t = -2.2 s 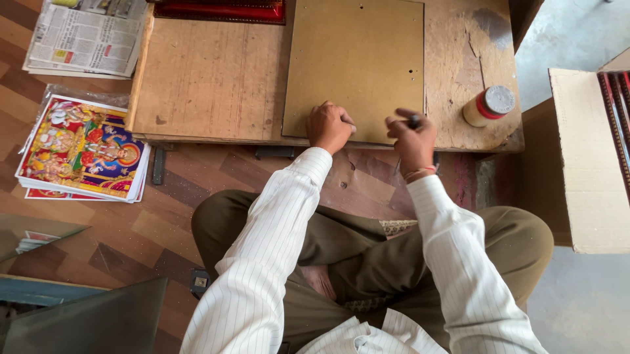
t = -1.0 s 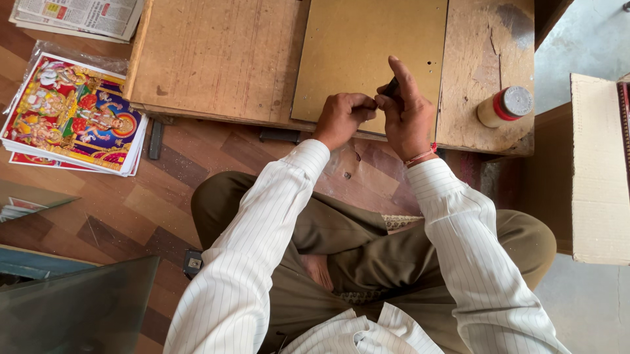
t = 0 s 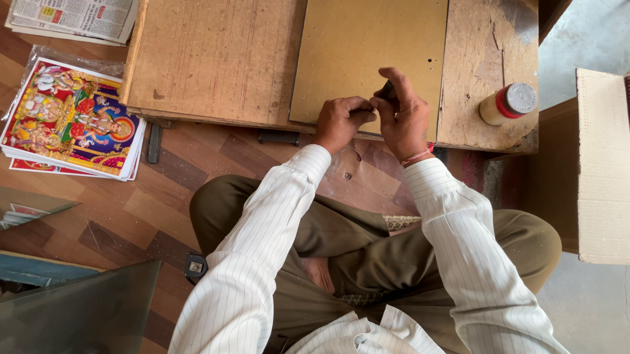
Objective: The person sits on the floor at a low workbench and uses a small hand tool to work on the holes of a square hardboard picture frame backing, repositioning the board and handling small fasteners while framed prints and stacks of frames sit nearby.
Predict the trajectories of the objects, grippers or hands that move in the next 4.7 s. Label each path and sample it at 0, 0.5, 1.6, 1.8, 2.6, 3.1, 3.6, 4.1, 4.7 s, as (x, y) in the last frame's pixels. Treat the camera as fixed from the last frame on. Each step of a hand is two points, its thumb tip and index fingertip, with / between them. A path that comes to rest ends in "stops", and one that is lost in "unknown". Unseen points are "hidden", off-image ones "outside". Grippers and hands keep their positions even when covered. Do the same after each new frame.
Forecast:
right hand: (377, 97)/(384, 71) (377, 92)/(387, 79) (381, 98)/(386, 75) (374, 99)/(380, 86) (372, 94)/(388, 85) (381, 93)/(382, 71) (377, 96)/(385, 76) (379, 94)/(386, 74) (380, 87)/(389, 70)

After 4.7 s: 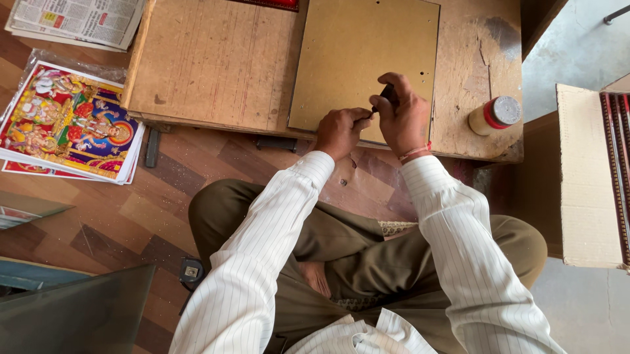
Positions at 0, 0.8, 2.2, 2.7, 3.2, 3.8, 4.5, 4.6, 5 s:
right hand: (375, 97)/(383, 81) (377, 94)/(386, 68) (369, 89)/(382, 91) (370, 91)/(386, 91) (369, 95)/(383, 95) (375, 94)/(386, 94) (372, 93)/(384, 96) (374, 95)/(384, 83) (374, 97)/(387, 99)

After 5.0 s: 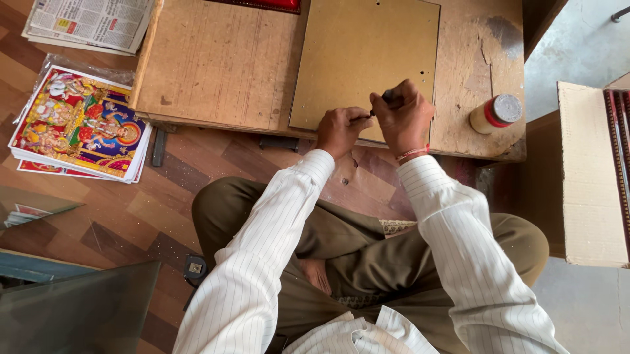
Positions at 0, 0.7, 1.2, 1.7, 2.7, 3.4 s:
small black-handled screwdriver: (385, 100) (383, 96) (378, 96) (375, 91) (438, 150) (422, 143)
left hand: (372, 121)/(367, 116) (370, 118)/(368, 115) (371, 117)/(371, 113) (370, 119)/(358, 118) (352, 124)/(352, 128) (347, 110)/(341, 114)
right hand: (374, 96)/(387, 98) (373, 93)/(390, 96) (381, 100)/(376, 81) (366, 97)/(373, 67) (427, 151)/(429, 135) (412, 146)/(412, 132)

